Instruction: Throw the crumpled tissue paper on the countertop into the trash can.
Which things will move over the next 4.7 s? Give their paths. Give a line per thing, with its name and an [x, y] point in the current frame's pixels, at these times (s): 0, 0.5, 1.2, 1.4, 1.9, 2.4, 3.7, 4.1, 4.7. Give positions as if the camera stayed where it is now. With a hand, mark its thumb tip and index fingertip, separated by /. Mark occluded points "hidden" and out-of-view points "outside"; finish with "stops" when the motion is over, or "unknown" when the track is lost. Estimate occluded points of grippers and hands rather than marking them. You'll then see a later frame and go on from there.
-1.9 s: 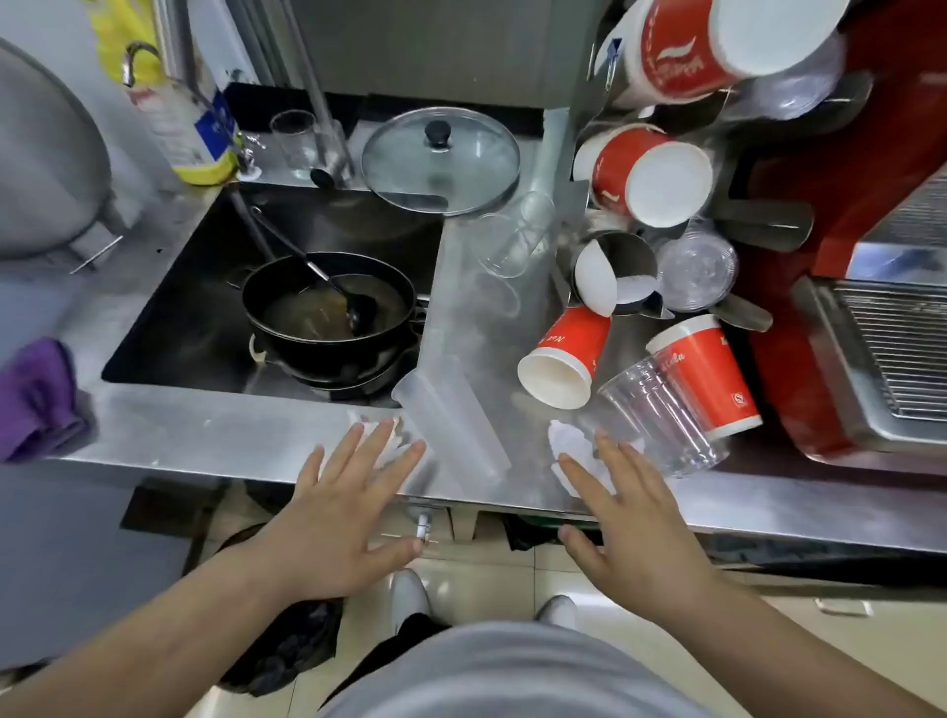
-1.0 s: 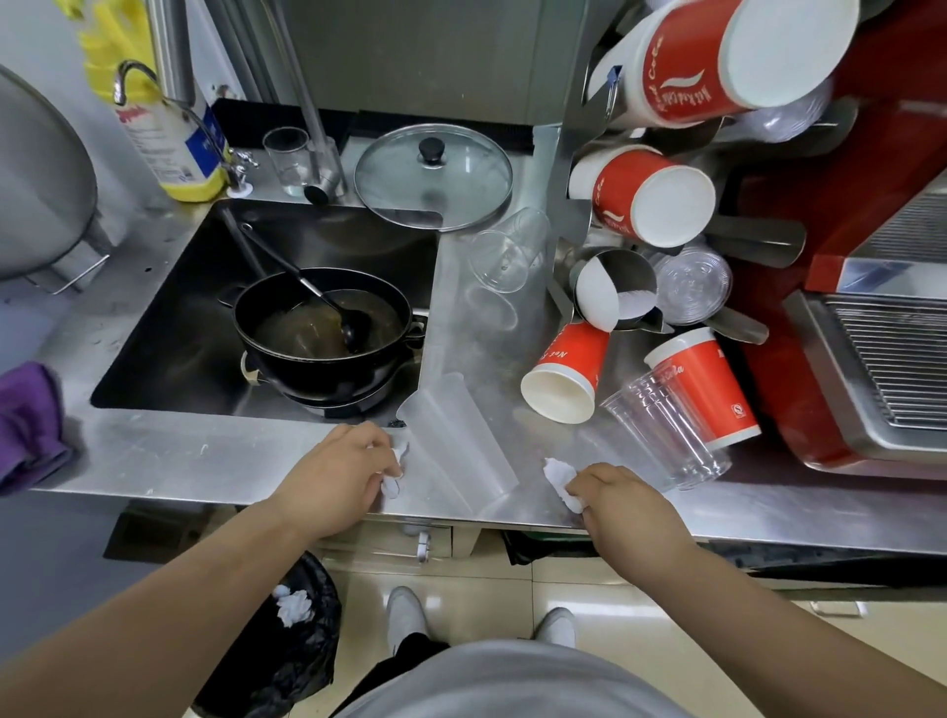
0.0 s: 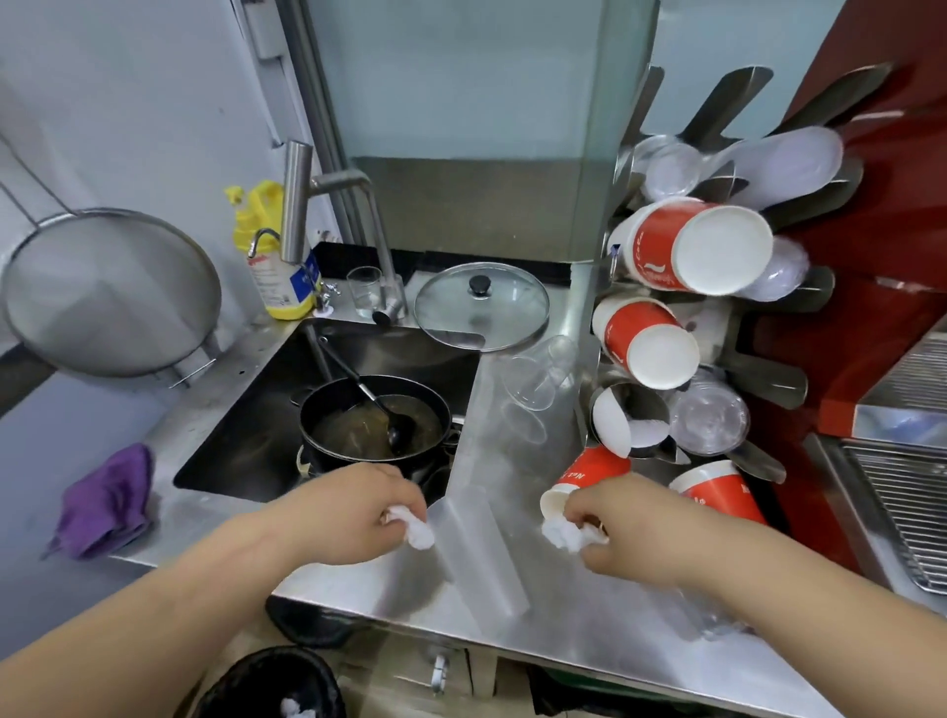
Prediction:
crumpled white tissue: [411, 527] [455, 463] [227, 559] [100, 650] outside outside outside outside hidden
crumpled white tissue: [570, 533] [548, 447] [344, 495] [208, 575] outside outside outside outside hidden
left hand: [406, 517]/[433, 516] [452, 455]/[470, 451] [214, 569]/[237, 551] [83, 668]/[116, 641] outside outside outside outside outside
right hand: [577, 539]/[582, 540] [562, 455]/[573, 463] [347, 490]/[379, 496] [231, 568]/[249, 566] outside outside outside outside outside

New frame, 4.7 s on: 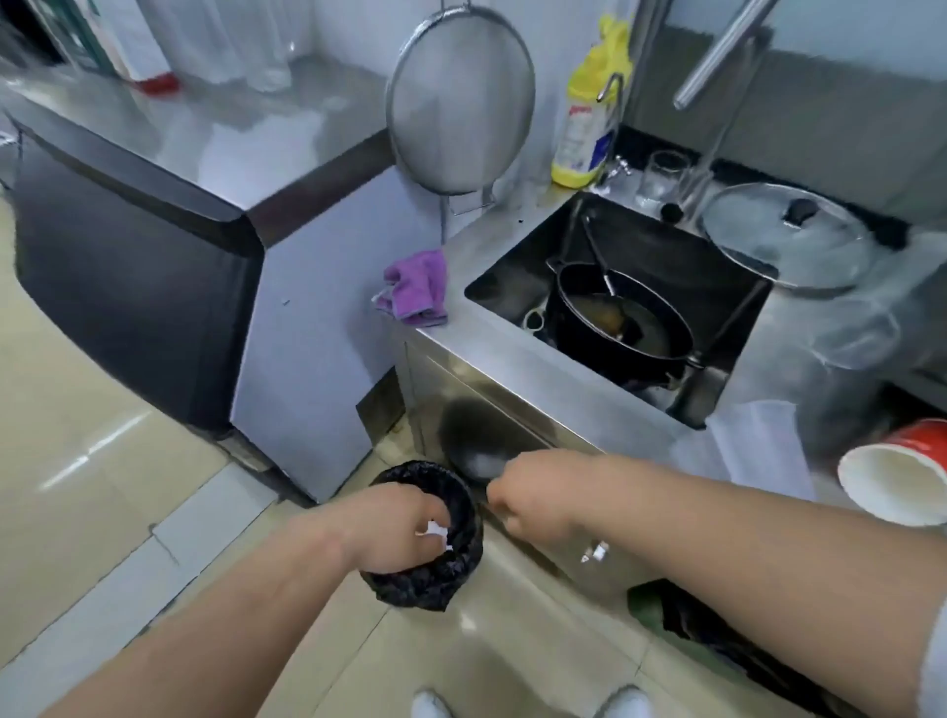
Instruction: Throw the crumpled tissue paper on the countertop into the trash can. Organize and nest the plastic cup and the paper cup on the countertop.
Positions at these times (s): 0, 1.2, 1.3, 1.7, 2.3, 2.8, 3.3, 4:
frosted plastic cup: [755, 452] [755, 452] [755, 452] [755, 452] [773, 489] [796, 484] [820, 452] [764, 454]
left hand: [448, 537]/[454, 519] [907, 522]/[911, 511] [904, 510]/[923, 495] [818, 495]/[862, 463] [749, 473]/[834, 467] [769, 471]/[835, 452] [782, 473]/[831, 424] [735, 480]/[784, 444]
right hand: [510, 510]/[507, 504] outside outside [889, 527]/[871, 506] [785, 506]/[803, 479] [823, 503]/[839, 476] [863, 445]/[898, 400] [788, 443]/[808, 386]

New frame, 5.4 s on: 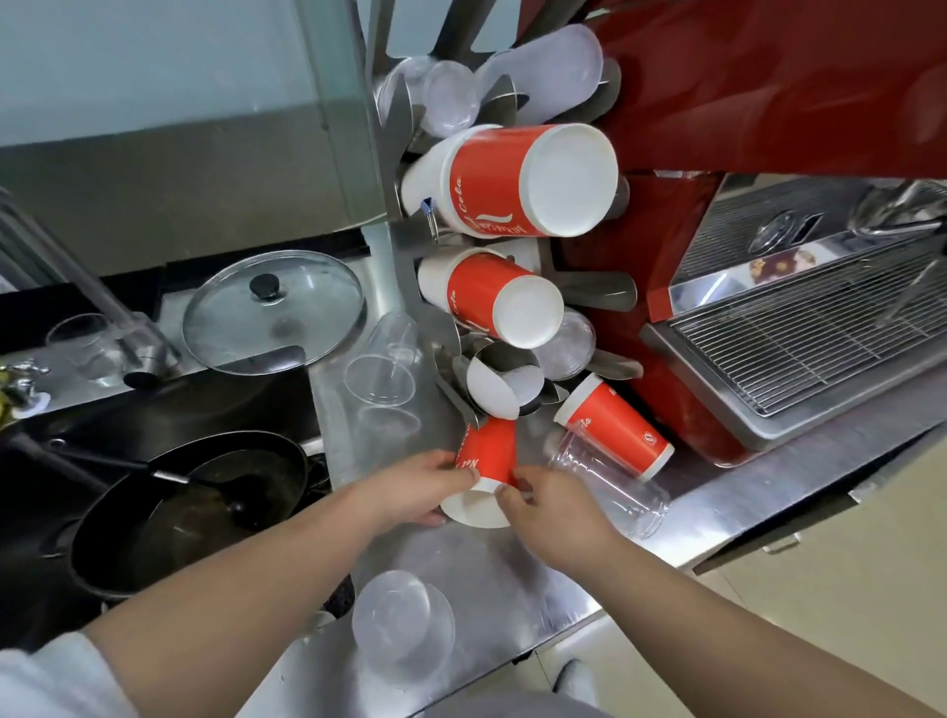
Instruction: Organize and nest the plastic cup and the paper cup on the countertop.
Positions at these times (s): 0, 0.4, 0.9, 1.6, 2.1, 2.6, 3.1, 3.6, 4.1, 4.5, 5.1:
red paper cup: [485, 471] [473, 494] [461, 493] [450, 487] [443, 485] [466, 474] stops
large clear plastic cup: [607, 481] [607, 481] [607, 481] [607, 481] [607, 481] [607, 481] [607, 481] [622, 523] [662, 506] [631, 525] [598, 546]
left hand: [478, 472]/[475, 467] [467, 527]/[462, 479] [434, 541]/[441, 468] [439, 524]/[447, 456] [427, 522]/[433, 486] [391, 450]/[402, 422] [586, 510]/[601, 463] [585, 527]/[632, 476] [642, 541]/[629, 459] [643, 572]/[603, 484] [625, 574]/[584, 466]
right hand: [499, 484]/[515, 505] [486, 520]/[491, 529] [477, 537]/[482, 489] [472, 512]/[472, 473] [478, 507]/[475, 486] [529, 491]/[524, 488] [628, 470]/[635, 462] [644, 543]/[630, 490] [715, 541]/[699, 461] [672, 551]/[645, 464] [638, 556]/[604, 494]

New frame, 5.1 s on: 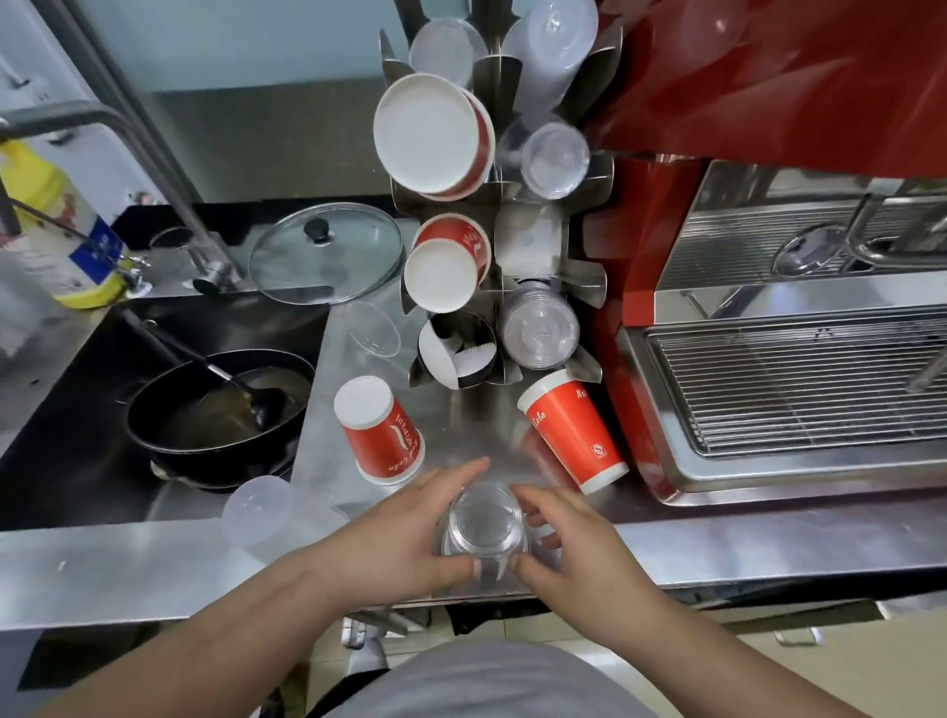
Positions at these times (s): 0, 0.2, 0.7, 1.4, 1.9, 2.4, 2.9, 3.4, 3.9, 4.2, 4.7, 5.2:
red paper cup: [571, 431] [571, 431] [571, 431] [580, 423] [567, 438] [568, 457] [560, 455] [555, 449] [548, 446] [538, 434] stops
left hand: [485, 561]/[489, 448] [473, 551]/[484, 439] [530, 440]/[554, 414] [588, 427]/[611, 411] [565, 441]/[599, 411] [549, 475]/[593, 443] [551, 488]/[579, 421] [541, 470]/[565, 404] [525, 464]/[538, 432] [509, 458]/[524, 436] [477, 445]/[504, 420] [292, 318]/[316, 304]
right hand: [513, 552]/[504, 483] [516, 548]/[506, 483] [543, 475]/[554, 421] [558, 490]/[594, 426] [548, 483]/[597, 458] [561, 508]/[591, 490] [564, 485]/[588, 426] [561, 476]/[578, 434] [558, 476]/[563, 457] [567, 492]/[563, 484] [534, 440]/[524, 438] [305, 362]/[319, 366]

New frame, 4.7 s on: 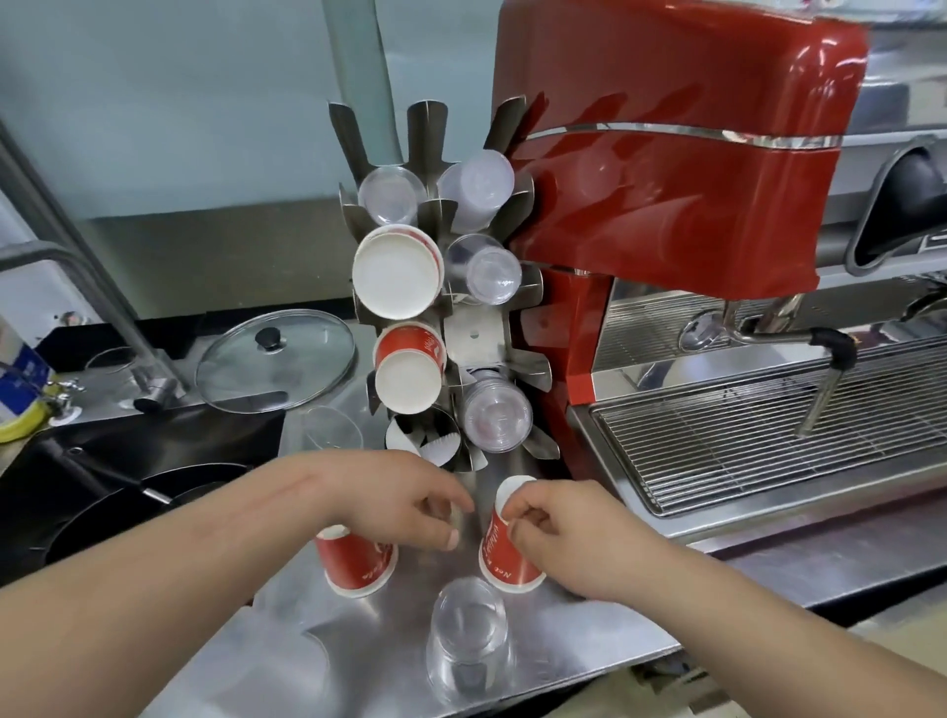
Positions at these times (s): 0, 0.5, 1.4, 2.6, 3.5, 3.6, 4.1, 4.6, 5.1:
red paper cup: [352, 555] [352, 555] [352, 555] [352, 555] [352, 555] [352, 555] [352, 555] [340, 536] [332, 529]
left hand: [457, 537]/[478, 507] [263, 433]/[283, 415] [313, 397]/[314, 410] [306, 462]/[312, 416] [297, 448]/[301, 440] [291, 452]/[296, 453] [248, 492]/[282, 466] [317, 544]/[341, 468] [320, 533]/[351, 458]
right hand: [511, 524]/[500, 523] [288, 478]/[299, 479] [330, 397]/[345, 407] [340, 423]/[350, 422] unknown

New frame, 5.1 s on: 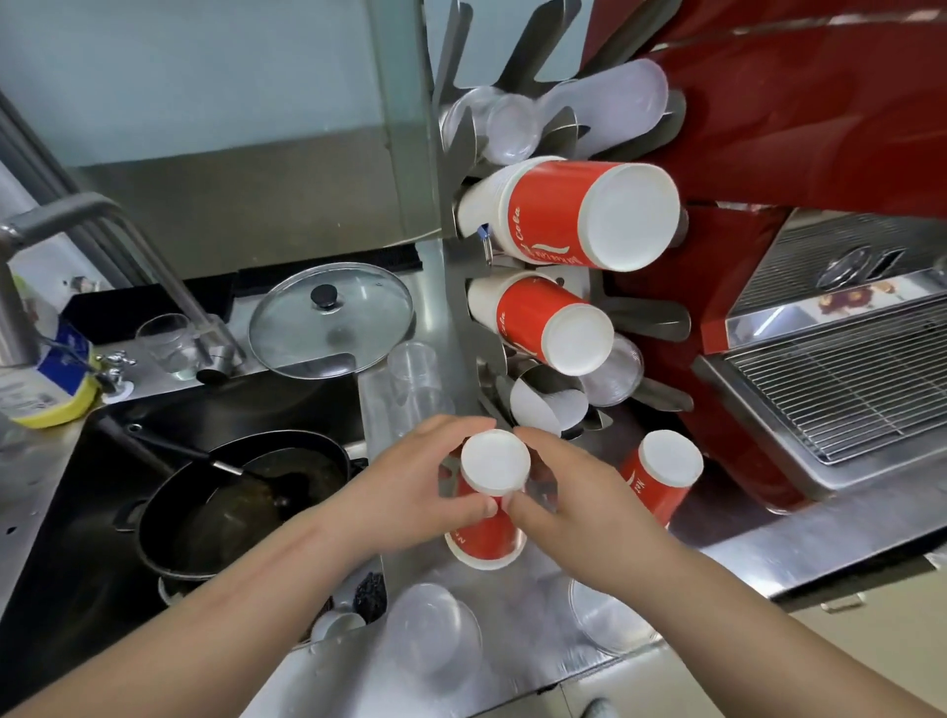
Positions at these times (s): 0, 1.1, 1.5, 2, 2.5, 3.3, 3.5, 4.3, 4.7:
red paper cup: [490, 499] [683, 444] [649, 470] [629, 492] [635, 494] stops
large clear plastic cup: [610, 616] [610, 616] [610, 616] [610, 616] [610, 616] [598, 600] [584, 594] [436, 433] [384, 299]
left hand: [495, 506]/[503, 425] [744, 458]/[722, 367] [702, 470]/[685, 405] [678, 486]/[657, 430] [654, 473]/[657, 433] [651, 633]/[605, 528] [636, 630]/[582, 523] [389, 432]/[364, 352] [351, 275]/[324, 213]
right hand: [500, 489]/[490, 441] [757, 461]/[795, 384] [715, 476]/[702, 407] [691, 481]/[662, 428] [703, 485]/[684, 434] [666, 618]/[621, 548] [650, 615]/[604, 546] [447, 449]/[421, 344] [386, 305]/[361, 224]

